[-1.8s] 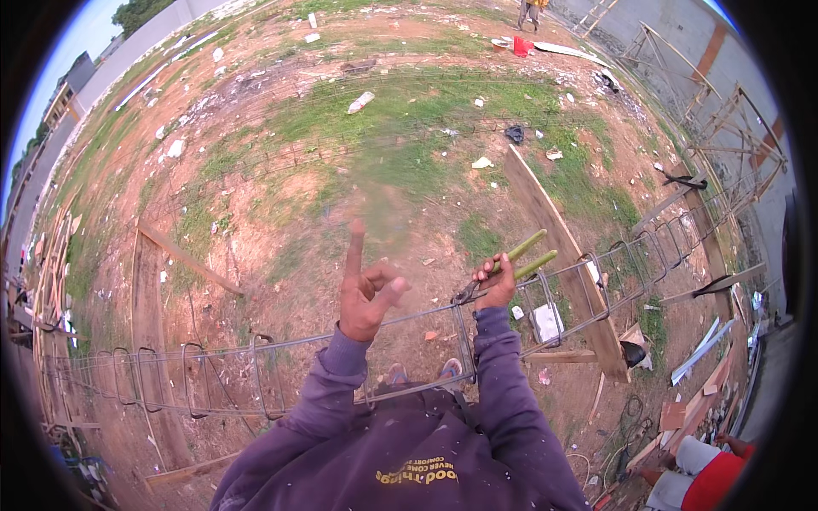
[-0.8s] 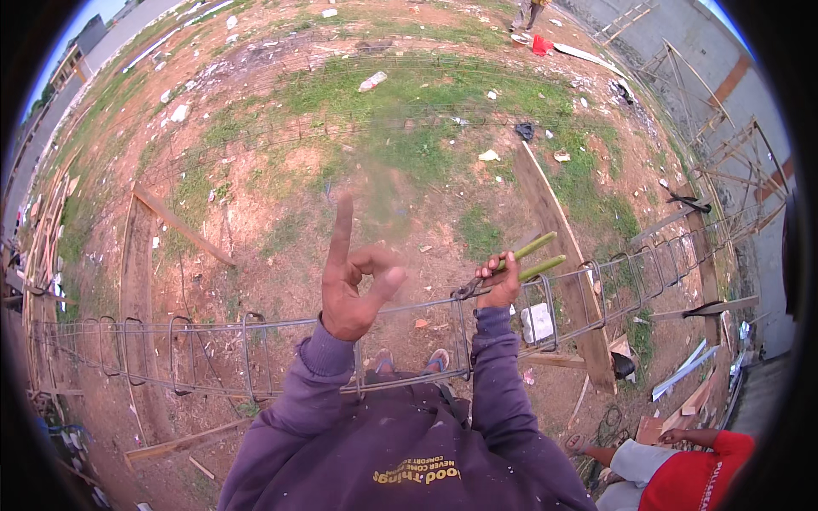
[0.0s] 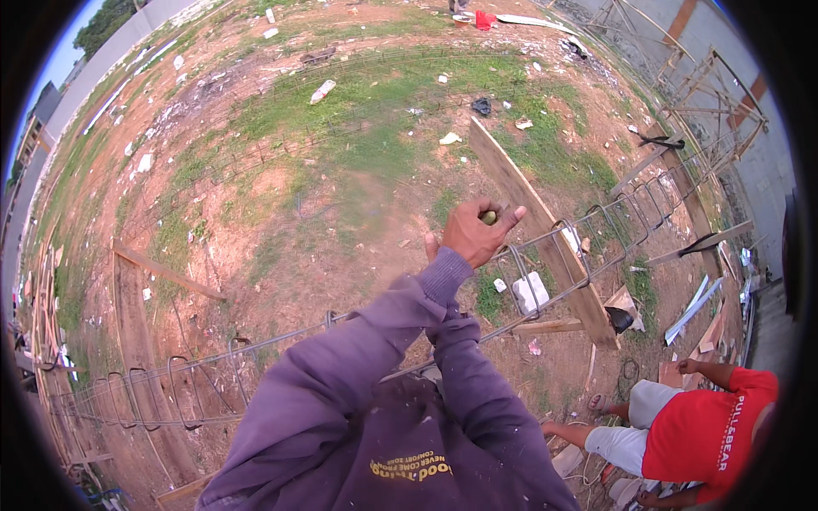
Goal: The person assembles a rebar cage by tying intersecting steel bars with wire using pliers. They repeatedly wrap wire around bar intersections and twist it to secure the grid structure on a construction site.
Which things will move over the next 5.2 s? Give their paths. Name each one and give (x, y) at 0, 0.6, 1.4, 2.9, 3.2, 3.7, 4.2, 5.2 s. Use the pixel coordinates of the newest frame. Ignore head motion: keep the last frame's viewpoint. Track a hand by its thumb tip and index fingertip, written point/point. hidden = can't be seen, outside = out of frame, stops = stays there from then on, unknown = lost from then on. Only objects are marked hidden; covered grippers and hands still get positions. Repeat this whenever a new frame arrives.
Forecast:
pliers with green handles: (478, 227) (471, 298) (459, 248) (454, 271) (472, 281) (436, 228) (443, 229) (448, 244)
left hand: (523, 217)/(499, 226) (531, 349)/(507, 332) (496, 250)/(475, 263) (512, 271)/(487, 270) (500, 296)/(480, 288) (460, 207)/(447, 213) (456, 205)/(442, 223) (461, 206)/(459, 222)
right hand: (431, 248)/(439, 241) (431, 293)/(449, 267) (417, 266)/(438, 242) (425, 282)/(435, 262) (432, 289)/(433, 263) (412, 256)/(427, 234) (413, 259)/(438, 238) (416, 251)/(436, 242)

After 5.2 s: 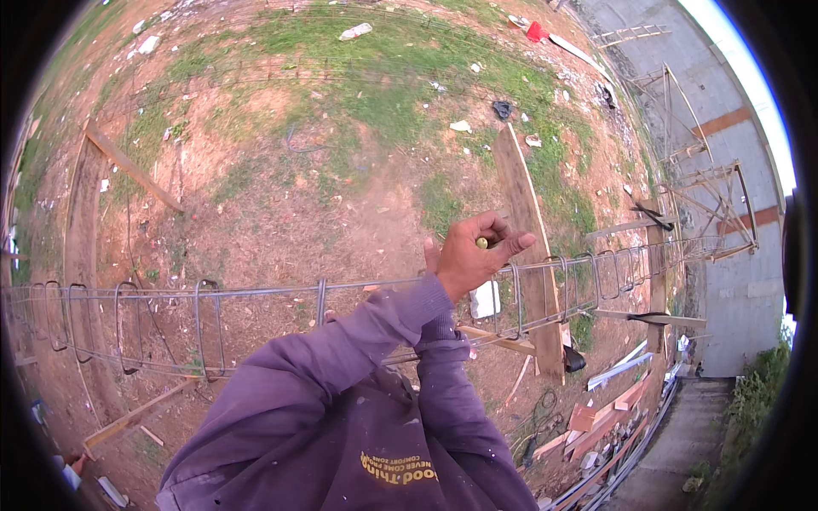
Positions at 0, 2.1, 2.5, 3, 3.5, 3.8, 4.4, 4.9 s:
pliers with green handles: (474, 250) (501, 338) stops
left hand: (531, 235)/(508, 242) (408, 349)/(395, 349) (407, 340)/(396, 340) (411, 341)/(398, 336) (418, 344)/(404, 338) (437, 359)/(421, 342) (404, 412)/(411, 388) (371, 414)/(374, 387)
right hand: (433, 242)/(455, 241) (580, 368)/(581, 369) (559, 364)/(558, 364) (556, 357)/(555, 355) (557, 366)/(556, 361) (564, 375)/(560, 374) (443, 441)/(442, 434) (455, 427)/(448, 421)

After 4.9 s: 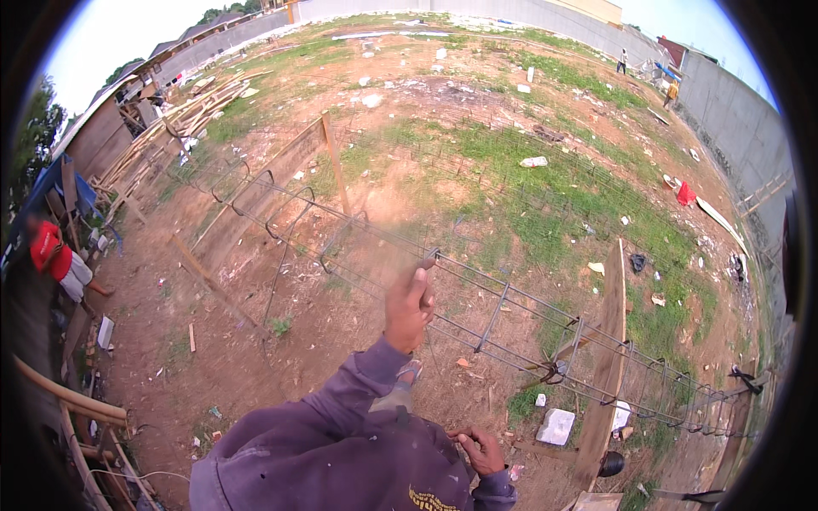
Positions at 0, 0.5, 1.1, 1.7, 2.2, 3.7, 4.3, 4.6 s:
left hand: (421, 269)/(434, 266) (368, 286)/(379, 285) (453, 322)/(449, 313) (472, 340)/(480, 337) (489, 335)/(473, 343) (496, 348)/(483, 351) (490, 348)/(474, 346) (488, 345)/(475, 343)
right hand: (462, 436)/(459, 432) (454, 435)/(451, 426) (462, 368)/(459, 366) (466, 357)/(458, 355) (468, 356)/(460, 352) (485, 370)/(490, 363) (465, 379)/(470, 372) (506, 350)/(508, 353)

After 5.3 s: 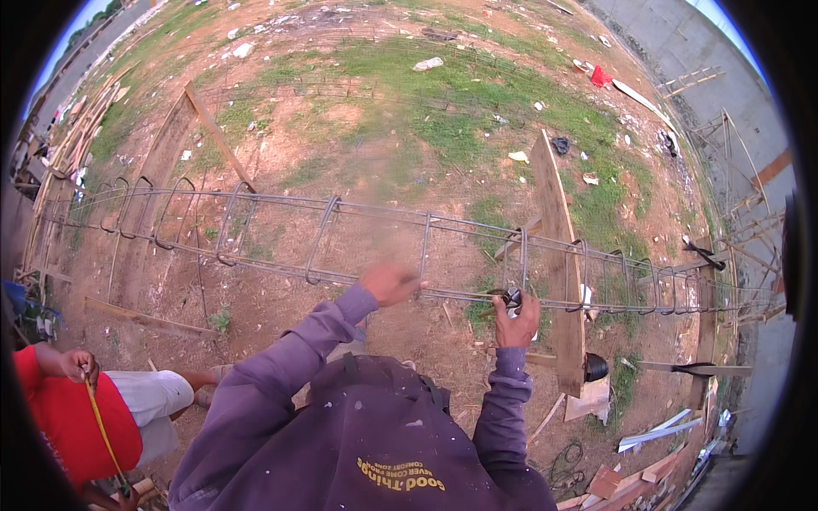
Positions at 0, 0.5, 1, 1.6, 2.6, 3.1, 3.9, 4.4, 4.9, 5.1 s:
pliers with green handles: (509, 299) (597, 299) (477, 331) (466, 326) (470, 356) (480, 340) (475, 342) (451, 372) (461, 354) (443, 376)
left hand: (426, 283)/(413, 284) (424, 306)/(414, 285) (430, 315)/(418, 290) (435, 315)/(422, 291) (434, 291)/(425, 300) (435, 293)/(427, 303) (431, 295)/(424, 304) (426, 296)/(415, 303) (429, 295)/(434, 294) (427, 298)/(431, 300)
right hand: (505, 297)/(521, 293) (618, 291)/(622, 270) (479, 342)/(462, 306) (456, 331)/(463, 321) (459, 353)/(470, 358) (477, 350)/(492, 318) (479, 356)/(493, 320) (432, 368)/(456, 356) (465, 367)/(485, 336) (430, 367)/(440, 389)

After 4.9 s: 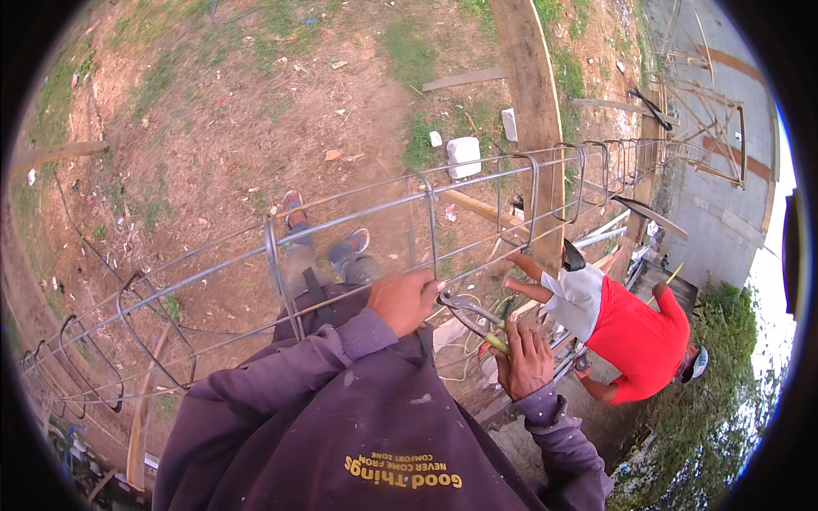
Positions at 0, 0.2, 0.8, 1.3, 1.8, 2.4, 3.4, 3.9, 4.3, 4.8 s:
pliers with green handles: (486, 330) (473, 351) (465, 335) (438, 351) (436, 361) (433, 291) (357, 300) (384, 286) (351, 190) (322, 206)
left hand: (441, 285)/(441, 271) (439, 286)/(437, 275) (436, 288)/(424, 285) (449, 349)/(446, 338) (255, 405)/(274, 387) (269, 402)/(281, 391) (288, 278)/(272, 273) (298, 277)/(288, 276) (303, 282)/(294, 282) (300, 273)/(291, 274)
right hand: (499, 353)/(512, 322) (471, 366)/(476, 366) (454, 364)/(461, 355) (424, 369)/(416, 352) (430, 378)/(425, 352) (418, 298)/(419, 291) (348, 326)/(367, 291) (387, 333)/(399, 275) (330, 223)/(357, 178) (319, 243)/(329, 183)

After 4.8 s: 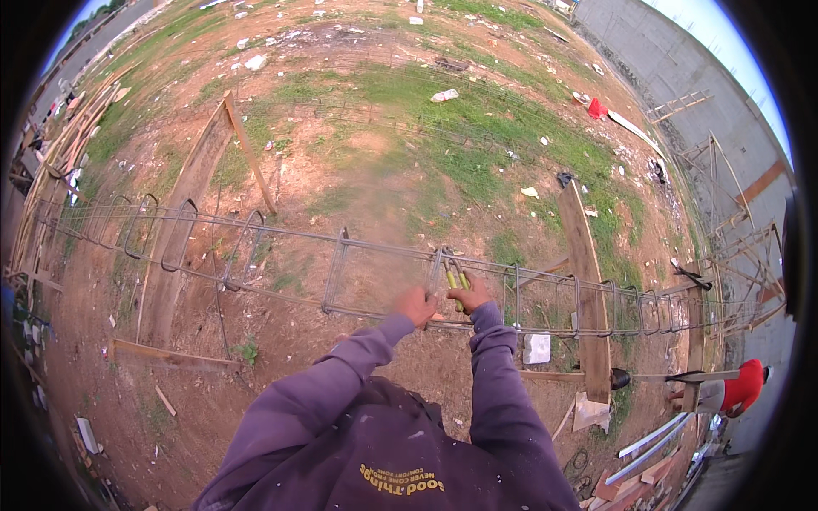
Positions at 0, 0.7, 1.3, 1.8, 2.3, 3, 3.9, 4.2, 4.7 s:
pliers with green handles: (456, 277) (487, 283) (536, 371) (508, 379) (531, 373) (500, 344) stops
left hand: (435, 299)/(425, 306) (431, 296)/(420, 302) (424, 294)/(414, 300) (423, 293)/(412, 300) (404, 281)/(409, 288) (411, 355)/(423, 351) (404, 311)/(397, 295) (416, 307)/(415, 300) (420, 316)/(421, 308)
right hand: (450, 293)/(461, 272) (471, 292)/(485, 291) (503, 385)/(525, 374) (470, 390)/(487, 378) (510, 352)/(510, 344) (480, 340)/(487, 340) (406, 334)/(398, 333) (411, 334)/(402, 332) (415, 335)/(408, 328)

